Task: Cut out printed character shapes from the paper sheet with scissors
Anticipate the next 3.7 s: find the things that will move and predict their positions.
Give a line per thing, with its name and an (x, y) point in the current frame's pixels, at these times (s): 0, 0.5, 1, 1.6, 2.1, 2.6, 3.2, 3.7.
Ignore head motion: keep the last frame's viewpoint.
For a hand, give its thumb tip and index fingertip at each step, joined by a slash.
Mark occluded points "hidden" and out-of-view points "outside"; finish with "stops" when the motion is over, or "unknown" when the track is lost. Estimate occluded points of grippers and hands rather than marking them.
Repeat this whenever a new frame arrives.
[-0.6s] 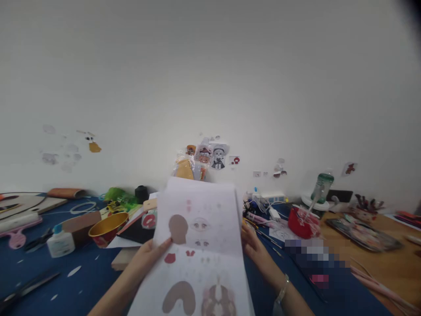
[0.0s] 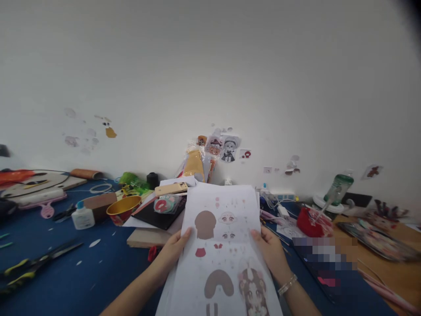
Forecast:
stack of printed paper sheets: (220, 255) (220, 252) (219, 250) (190, 248) (211, 241) (211, 244) (217, 245) (215, 245)
sheet with brown-haired character: (222, 256) (223, 254) (224, 252) (261, 233) (283, 221) (277, 227) hidden hidden
sheet with teal-haired character: hidden hidden hidden (190, 231) (211, 241) (211, 244) (217, 245) (215, 245)
left hand: (195, 228)/(199, 231) (191, 227)/(197, 234) (191, 228)/(197, 233) (188, 225)/(193, 231) (177, 220)/(183, 224) (179, 221)/(184, 225) (187, 225)/(191, 222) (187, 223)/(191, 225)

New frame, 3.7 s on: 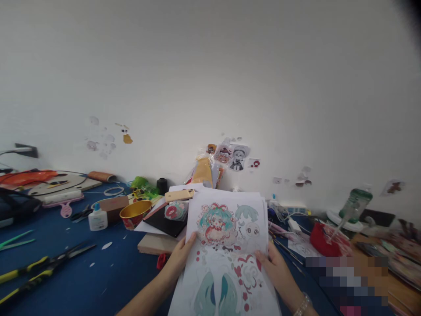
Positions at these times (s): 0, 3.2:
sheet with teal-haired character: (226, 256) (235, 260)
right hand: (255, 248)/(253, 233) (266, 241)/(265, 232)

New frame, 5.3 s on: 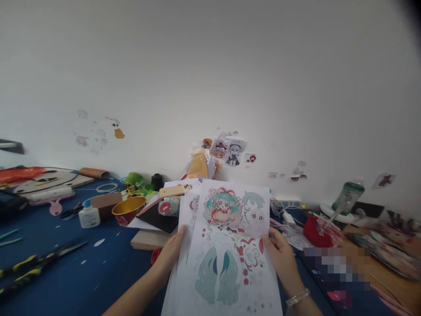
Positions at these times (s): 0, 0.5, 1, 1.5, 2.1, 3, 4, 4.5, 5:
sheet with teal-haired character: (232, 249) (232, 248) (232, 246) (304, 213) (272, 238) hidden hidden hidden hidden
right hand: (261, 234)/(261, 227) (261, 234)/(261, 228) (260, 234)/(259, 229) (315, 231)/(320, 235) (269, 231)/(268, 227) (251, 240)/(254, 227) (253, 244)/(255, 235) (253, 242)/(254, 235) (245, 245)/(245, 234)

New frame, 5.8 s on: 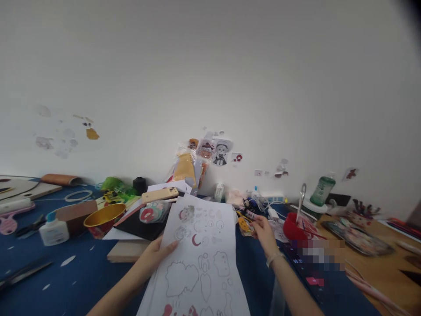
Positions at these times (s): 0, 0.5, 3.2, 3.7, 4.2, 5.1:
stack of printed paper sheets: (197, 262) (200, 250) (199, 261) (199, 259) (200, 262) (171, 265)
sheet with red Hello Kitty outlines: (197, 262) (200, 250) (199, 261) (199, 259) (200, 262) (225, 256)
black-handled scissors: hidden (246, 210) hidden (347, 262) hidden hidden
left hand: (179, 240)/(180, 237) (179, 242)/(181, 241) (182, 244)/(181, 243) (183, 244)/(182, 244) (182, 243)/(182, 241) (174, 233)/(178, 237)
right hand: (251, 219)/(251, 217) (247, 207)/(247, 204) unknown

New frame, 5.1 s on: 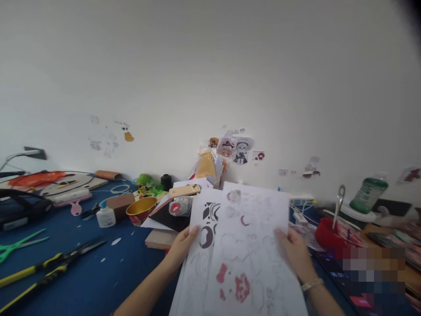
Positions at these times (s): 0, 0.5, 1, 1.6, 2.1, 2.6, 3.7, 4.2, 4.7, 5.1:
stack of printed paper sheets: (201, 255) (224, 248) (234, 249) (241, 252) stops
sheet with red Hello Kitty outlines: (251, 255) (299, 225) hidden hidden hidden hidden hidden hidden hidden hidden
sheet with black cartoon character: (204, 246) (224, 248) (234, 249) (241, 252) (238, 254) (240, 254) stops
left hand: (202, 226)/(205, 230) (193, 219)/(197, 222) (203, 227)/(207, 230) (217, 256)/(224, 251) (218, 282)/(211, 298) (219, 258)/(213, 303) (226, 267)/(219, 305) (228, 270)/(220, 303) (231, 290)/(229, 302) (231, 282)/(222, 308)
right hand: (279, 228)/(275, 225) (315, 225)/(315, 222) (274, 235)/(262, 233) (263, 240)/(259, 231) (269, 236)/(265, 232) (275, 235)/(269, 229) (271, 235)/(275, 240) (272, 235)/(277, 242) (271, 235)/(274, 241) (272, 235)/(273, 239)

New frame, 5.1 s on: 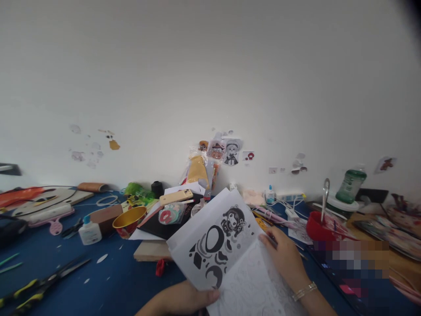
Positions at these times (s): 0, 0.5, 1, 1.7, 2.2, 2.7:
sheet with black cartoon character: (234, 258) (235, 258) (237, 258) (310, 226) (277, 218) hidden
left hand: (223, 290)/outside (221, 281)/(213, 314) (218, 278)/(220, 299) (204, 258)/(214, 256) (204, 252)/(214, 251) (204, 245)/(207, 243)
right hand: (263, 235)/(265, 239) (262, 236)/(259, 229) (262, 235)/(264, 241) (338, 227)/(338, 227) (289, 221)/(287, 221) (260, 243)/(254, 229)

